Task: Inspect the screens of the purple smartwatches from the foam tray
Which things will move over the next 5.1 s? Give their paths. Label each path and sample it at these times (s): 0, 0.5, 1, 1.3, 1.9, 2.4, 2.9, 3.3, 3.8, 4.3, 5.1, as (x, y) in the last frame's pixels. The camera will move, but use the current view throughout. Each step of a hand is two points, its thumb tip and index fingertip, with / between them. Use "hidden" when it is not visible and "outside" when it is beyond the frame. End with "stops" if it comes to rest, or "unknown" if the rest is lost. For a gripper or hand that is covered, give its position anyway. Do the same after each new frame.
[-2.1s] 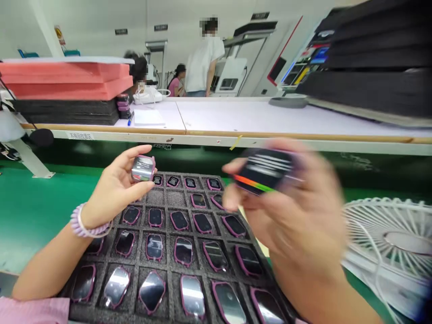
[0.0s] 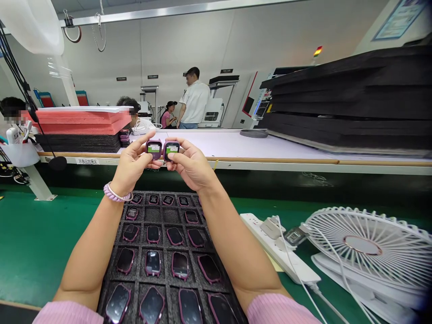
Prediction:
purple smartwatch: (154, 149) (154, 149) (154, 150) (154, 150) (155, 150) (150, 147) (147, 143) (144, 142) stops
purple smartwatch: (172, 150) (172, 150) (172, 150) (171, 151) (171, 151) (172, 148) (176, 146) (177, 146) (184, 145) (194, 145) (190, 147)
left hand: (154, 156)/(156, 132) (153, 159)/(157, 133) (157, 156)/(158, 133) (153, 157)/(156, 133) (151, 155)/(157, 132) (148, 150)/(149, 130) (151, 152)/(147, 125) (154, 152)/(146, 126) (153, 150)/(143, 127) (148, 153)/(141, 129) (149, 153)/(142, 130)
right hand: (166, 156)/(166, 141) (167, 157)/(166, 141) (169, 157)/(166, 141) (167, 157)/(166, 141) (169, 158)/(167, 142) (176, 142)/(168, 138) (181, 138)/(173, 134) (177, 158)/(172, 135) (184, 154)/(182, 134) (193, 155)/(191, 136) (191, 159)/(187, 137)

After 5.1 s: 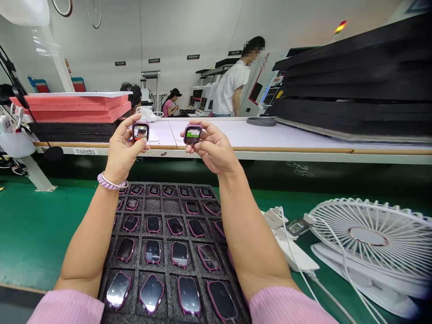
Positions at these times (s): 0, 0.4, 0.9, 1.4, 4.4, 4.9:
purple smartwatch: (140, 132) (143, 132) (141, 134) (144, 134) (119, 130) (125, 137)
left hand: (148, 142)/(141, 116) (152, 143)/(143, 115) (150, 138)/(144, 120) (144, 137)/(145, 119) (108, 120)/(116, 117) (114, 126)/(124, 124)
right hand: (194, 148)/(190, 124) (188, 139)/(186, 126) (189, 146)/(184, 128) (186, 141)/(183, 130) (198, 125)/(189, 121) unknown

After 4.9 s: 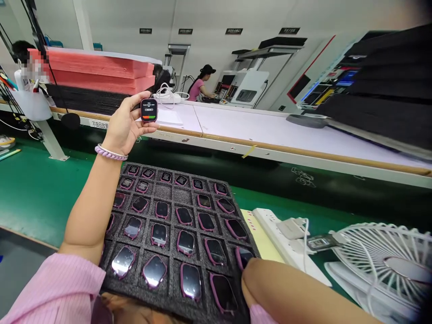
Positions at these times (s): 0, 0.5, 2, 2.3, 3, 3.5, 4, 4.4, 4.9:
purple smartwatch: (255, 107) (277, 99) hidden hidden hidden hidden hidden hidden hidden
purple smartwatch: (204, 202) (204, 202) (208, 201) (213, 197) (160, 175) (163, 180) stops
purple smartwatch: (225, 205) (225, 205) (226, 204) (227, 200) (175, 179) (178, 178) stops
left hand: (139, 93)/(150, 94) (151, 108)/(155, 97) (207, 202)/(201, 198) (204, 201)/(203, 194) (166, 180)/(165, 173) (166, 185)/(166, 174) stops

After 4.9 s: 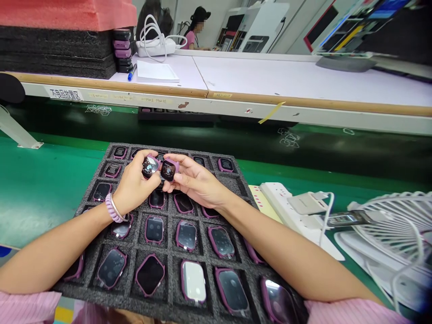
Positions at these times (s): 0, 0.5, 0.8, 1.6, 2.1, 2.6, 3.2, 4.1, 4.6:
purple smartwatch: (151, 167) (150, 168) (149, 168) (150, 168) (153, 164) (156, 165) (158, 167) stops
purple smartwatch: (169, 169) (168, 172) (169, 171) (169, 172) (175, 165) (176, 165) stops
left hand: (155, 173)/(156, 155) (157, 172)/(156, 156) (157, 172)/(156, 157) (158, 171)/(156, 157) (154, 161)/(156, 151) (159, 165)/(158, 153) (163, 172)/(161, 158) (162, 176)/(161, 158) (162, 168)/(162, 159)
right hand: (173, 176)/(165, 159) (171, 178)/(163, 160) (172, 177)/(164, 160) (174, 179)/(165, 161) (178, 163)/(170, 155) (176, 172)/(172, 156) (174, 171)/(171, 157) (175, 176)/(171, 158) (176, 165)/(172, 158)

